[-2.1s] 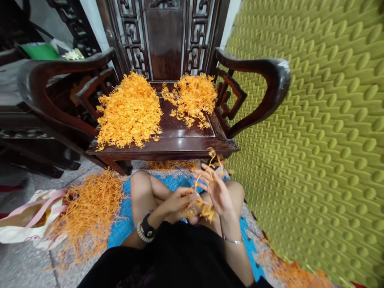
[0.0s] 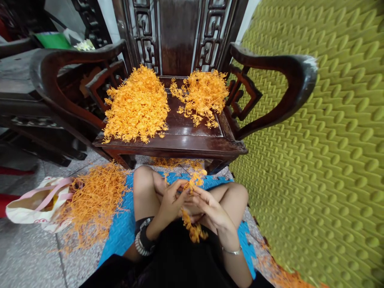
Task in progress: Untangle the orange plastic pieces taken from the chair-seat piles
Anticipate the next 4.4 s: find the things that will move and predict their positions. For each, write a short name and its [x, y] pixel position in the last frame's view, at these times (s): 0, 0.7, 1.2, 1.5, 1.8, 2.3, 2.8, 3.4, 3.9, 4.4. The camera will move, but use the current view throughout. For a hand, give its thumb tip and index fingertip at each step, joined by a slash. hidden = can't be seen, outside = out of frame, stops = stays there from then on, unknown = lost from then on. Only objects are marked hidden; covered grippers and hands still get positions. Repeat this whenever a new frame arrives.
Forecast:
orange plastic sprig bunch: [193, 196] [187, 199] [194, 198] [190, 201] [175, 224] [198, 212] [180, 200] [192, 191] [176, 195] [173, 211]
left hand: [189, 187]/[190, 186] [183, 188]/[186, 187] [191, 152]/[191, 166] [163, 145]/[170, 163] [72, 152]/[99, 165] [95, 170]/[92, 180] [90, 143]/[97, 138] [152, 110]/[149, 94] [164, 162]/[168, 166] [31, 88]/[67, 122]
right hand: [192, 196]/[184, 188] [182, 191]/[180, 189] [195, 187]/[192, 186] [186, 200]/[182, 207] [180, 233]/[180, 245] [192, 194]/[195, 208] [180, 191]/[175, 191] [191, 183]/[185, 190] [170, 190]/[170, 205] [169, 209]/[170, 223]

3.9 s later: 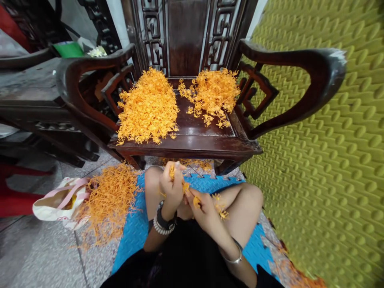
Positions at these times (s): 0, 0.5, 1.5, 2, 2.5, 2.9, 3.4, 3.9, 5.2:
orange plastic sprig bunch: [193, 197] [190, 212] [193, 193] [193, 181] [222, 163] [218, 158] [205, 163] [201, 167] [189, 167]
left hand: [179, 164]/[184, 168] [61, 96]/[90, 127] [165, 155]/[172, 175] [147, 109]/[160, 143] [146, 53]/[142, 75] [184, 100]/[184, 90] [199, 153]/[197, 161] [203, 167]/[192, 139] [190, 160]/[189, 166]
right hand: [186, 191]/[187, 207] [187, 211]/[188, 225] [185, 189]/[187, 204] [183, 174]/[182, 189] [218, 158]/[210, 172] [208, 156]/[210, 149] [195, 177]/[202, 150] [199, 166]/[196, 165] [184, 175]/[185, 187]

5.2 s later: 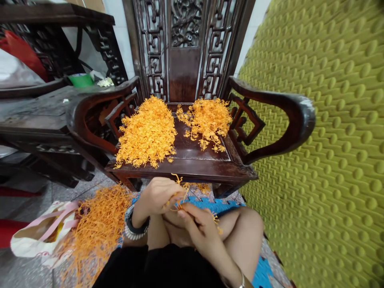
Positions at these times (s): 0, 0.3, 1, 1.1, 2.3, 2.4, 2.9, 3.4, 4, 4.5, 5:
orange plastic sprig bunch: [183, 200] [206, 197] [216, 194] [209, 193] [192, 182] [190, 186] [188, 203] [228, 209] [206, 214] [193, 222] [182, 225]
left hand: [184, 195]/[183, 199] [148, 112]/[159, 133] [169, 126]/[158, 116] [194, 170]/[186, 156] [181, 176]/[179, 190] [184, 185]/[178, 200] [157, 195]/[149, 216] [143, 123]/[140, 128] [167, 163]/[168, 157] [181, 224]/[184, 216] [169, 229]/[171, 221]
right hand: [178, 208]/[178, 221] [212, 204]/[211, 218] [215, 199]/[214, 205] [207, 200]/[206, 207] [198, 183]/[192, 181] [193, 186]/[190, 188] [224, 181]/[222, 203] [243, 198]/[244, 217] [203, 205]/[212, 223] [177, 216]/[186, 233] [167, 222]/[175, 242]

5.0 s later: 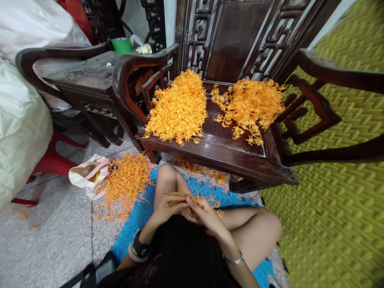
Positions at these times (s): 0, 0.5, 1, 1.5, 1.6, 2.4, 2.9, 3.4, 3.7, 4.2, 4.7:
orange plastic sprig bunch: [201, 204] [191, 205] [212, 211] [209, 216] [206, 217] [200, 209] [196, 207] [261, 204] [242, 192] [252, 188] [238, 184]
left hand: [188, 203]/[190, 198] [151, 181]/[151, 181] [134, 169]/[132, 166] [217, 207]/[216, 211] [215, 207]/[214, 214] [199, 191]/[197, 198] [179, 185]/[187, 186] [122, 154]/[130, 168] [115, 150]/[120, 157] [188, 103]/[182, 93] [221, 175]/[228, 183]
right hand: [187, 197]/[191, 216] [193, 191]/[191, 205] [221, 186]/[214, 182] [239, 184]/[224, 181] [243, 185]/[228, 180] [201, 210]/[208, 226] [198, 217]/[208, 235] [247, 213]/[246, 236] [241, 208]/[239, 226] [236, 199]/[238, 220] [220, 204]/[231, 223]

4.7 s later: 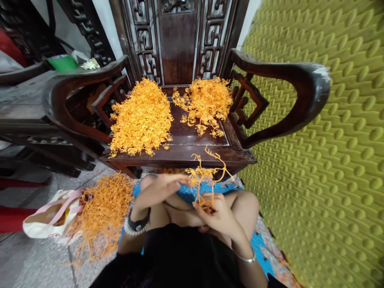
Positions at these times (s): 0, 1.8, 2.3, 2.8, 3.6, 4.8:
orange plastic sprig bunch: [205, 178] [203, 217] [219, 196] [220, 191] [214, 199] [61, 218]
left hand: [180, 178]/[193, 181] [16, 226]/[70, 224] [132, 101]/[129, 103] [160, 129]/[164, 120] [135, 81]/[131, 96] [73, 198]/[71, 192]
right hand: [193, 202]/[205, 218] [208, 209]/[219, 229] [218, 190]/[222, 210] [219, 186]/[223, 208] [212, 199]/[215, 211] [186, 186]/[183, 188]

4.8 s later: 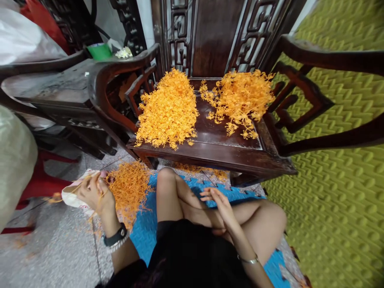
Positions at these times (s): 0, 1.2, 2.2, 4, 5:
long orange plastic sprig bunch: hidden [220, 180] [379, 267] [209, 230] [200, 234]
left hand: [103, 180]/[101, 174] [111, 184]/[105, 177] unknown
right hand: [211, 189]/[205, 190] [215, 175]/[215, 179] unknown

